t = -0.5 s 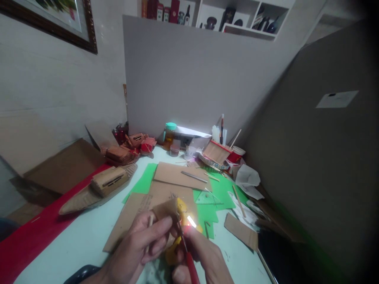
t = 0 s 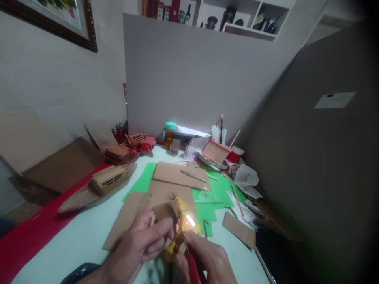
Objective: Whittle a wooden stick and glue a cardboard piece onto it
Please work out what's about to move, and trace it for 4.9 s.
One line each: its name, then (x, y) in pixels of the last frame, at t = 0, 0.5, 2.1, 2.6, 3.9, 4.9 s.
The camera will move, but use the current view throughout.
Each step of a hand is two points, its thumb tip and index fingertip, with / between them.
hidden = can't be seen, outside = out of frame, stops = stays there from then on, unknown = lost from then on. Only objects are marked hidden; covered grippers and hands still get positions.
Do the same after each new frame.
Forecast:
red-handled scissors: (187, 245) (190, 248) (188, 246) (187, 248) (186, 251) (191, 252)
small cardboard piece: (165, 213) (167, 214) (169, 220) (169, 227) (170, 229) (169, 224)
left hand: (172, 216)/(167, 235) (169, 213)/(162, 234) (169, 212)/(172, 230) (177, 232)/(172, 243) (180, 230)/(171, 250) (175, 219)/(164, 240)

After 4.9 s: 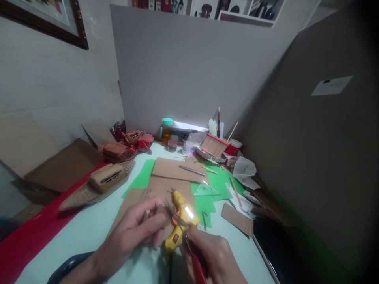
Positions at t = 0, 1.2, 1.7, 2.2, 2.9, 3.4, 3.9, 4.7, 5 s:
red-handled scissors: (188, 241) hidden hidden outside outside (230, 265) (218, 254) (198, 257) (193, 248)
small cardboard piece: (165, 216) (179, 243) outside outside outside (204, 257) (198, 244) (181, 213) (180, 211)
short wooden stick: (147, 214) (163, 247) outside outside (195, 269) (177, 248) (174, 237) (157, 213) (158, 213)
left hand: (170, 211)/(161, 231) (194, 253)/(185, 279) outside outside outside (202, 249)/(183, 282) (203, 242)/(187, 263) (184, 211)/(177, 213) (183, 209)/(178, 213)

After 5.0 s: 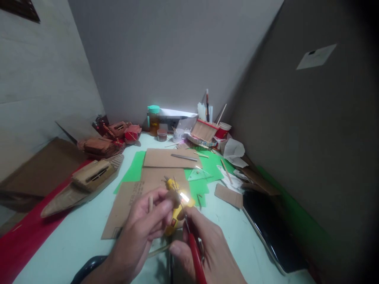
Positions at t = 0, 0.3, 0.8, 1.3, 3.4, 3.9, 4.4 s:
red-handled scissors: (189, 230) (188, 229) (191, 234) (200, 238) hidden (222, 281) outside
small cardboard piece: (173, 199) (173, 199) (174, 200) (179, 208) (193, 237) (200, 255) (196, 225)
short wooden stick: (150, 204) (150, 205) (152, 206) (156, 210) (174, 238) (183, 252) (172, 226)
left hand: (175, 197)/(172, 201) (176, 199)/(174, 205) (179, 199)/(175, 209) (182, 204)/(177, 219) (201, 238)/(195, 261) (213, 259)/(208, 283) (198, 229)/(200, 243)
right hand: (166, 242)/(173, 228) (167, 243)/(174, 232) (172, 241)/(175, 236) (189, 238)/(203, 255) unknown

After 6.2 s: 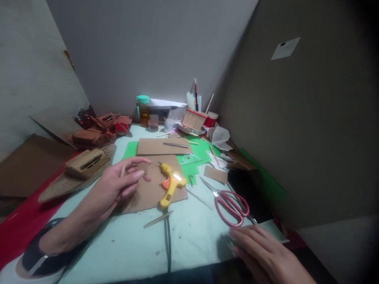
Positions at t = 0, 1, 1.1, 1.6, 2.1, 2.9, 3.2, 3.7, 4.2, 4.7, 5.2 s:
small cardboard piece: (141, 168) (139, 174) (142, 176) (150, 188) (151, 190) (146, 196) (147, 189) (147, 185) (147, 189) (148, 194) (150, 183)
short wooden stick: (123, 171) (118, 180) (119, 182) (128, 187) (129, 190) (129, 195) (126, 188) (126, 196) (126, 196) (115, 182) (131, 192)
whittled wooden stick: (158, 219) (155, 163) (154, 165) (154, 170) (155, 172) (152, 179) (151, 173) (153, 172) (151, 171) (133, 190) (139, 187)
left hand: (147, 171)/(148, 163) (136, 169)/(144, 169) (138, 170)/(145, 173) (148, 180)/(155, 182) (152, 183)/(155, 192) (150, 187)/(154, 197) (147, 177)/(151, 186) (151, 186)/(149, 181) (154, 185)/(148, 192) (137, 169)/(136, 184) (149, 181)/(150, 190)

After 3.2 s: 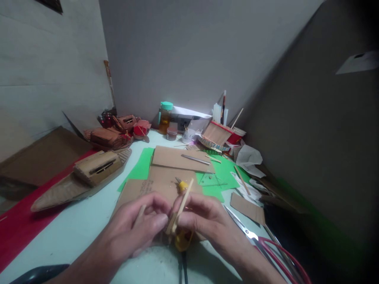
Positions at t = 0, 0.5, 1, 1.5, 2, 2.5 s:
small cardboard piece: (170, 226) (168, 216) (167, 222) (167, 231) (172, 214) (156, 193)
yellow hot glue gun: (184, 229) (184, 229) (184, 229) (184, 229) (184, 229) (191, 208)
short wooden stick: (140, 216) (136, 228) (138, 228) (127, 205) (144, 224) (130, 200)
whittled wooden stick: (182, 205) (182, 201) (177, 198) (151, 225) (158, 220) (126, 234)
left hand: (172, 208)/(171, 217) (172, 218)/(168, 206) (178, 219)/(166, 224) (158, 191)/(152, 210) (173, 212)/(168, 222) (160, 188)/(153, 198)
right hand: (172, 217)/(172, 222) (173, 215)/(174, 224) (170, 214)/(179, 230) (165, 236)/(167, 243) (171, 214)/(176, 218) (189, 206)/(194, 208)

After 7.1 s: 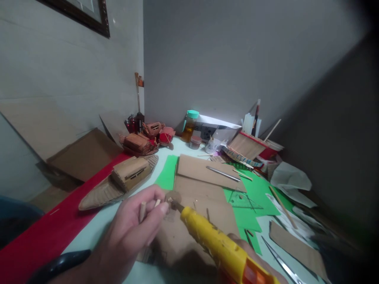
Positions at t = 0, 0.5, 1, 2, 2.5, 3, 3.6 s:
small cardboard piece: (172, 199) (171, 200) (169, 192) (201, 245) (226, 229) (222, 228) (210, 240)
yellow hot glue gun: hidden hidden (261, 208) (221, 214) stops
short wooden stick: (142, 211) (144, 207) (142, 198) hidden hidden (165, 237) (157, 238)
whittled wooden stick: (157, 204) (144, 233) (139, 229) (175, 248) (184, 241) (187, 242) (190, 250)
left hand: (169, 197)/(164, 215) (169, 195)/(163, 207) (167, 192)/(160, 201) (195, 241)/(192, 267) (198, 248)/(192, 248) (196, 241)/(196, 229) (192, 242)/(184, 255)

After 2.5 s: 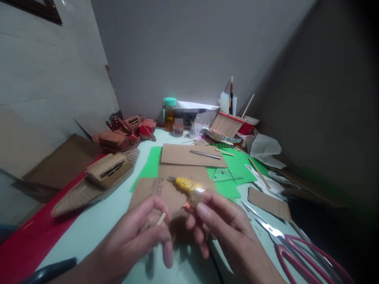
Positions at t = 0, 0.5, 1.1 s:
small cardboard piece: (196, 200) (193, 200) (184, 213)
short wooden stick: hidden (139, 220) (132, 223)
whittled wooden stick: (160, 220) (163, 220) (167, 226)
left hand: (173, 222)/(169, 224) (168, 217)/(174, 208) (168, 219)/(163, 232)
right hand: (193, 202)/(191, 214) (195, 198)/(192, 216) (189, 214)/(189, 237)

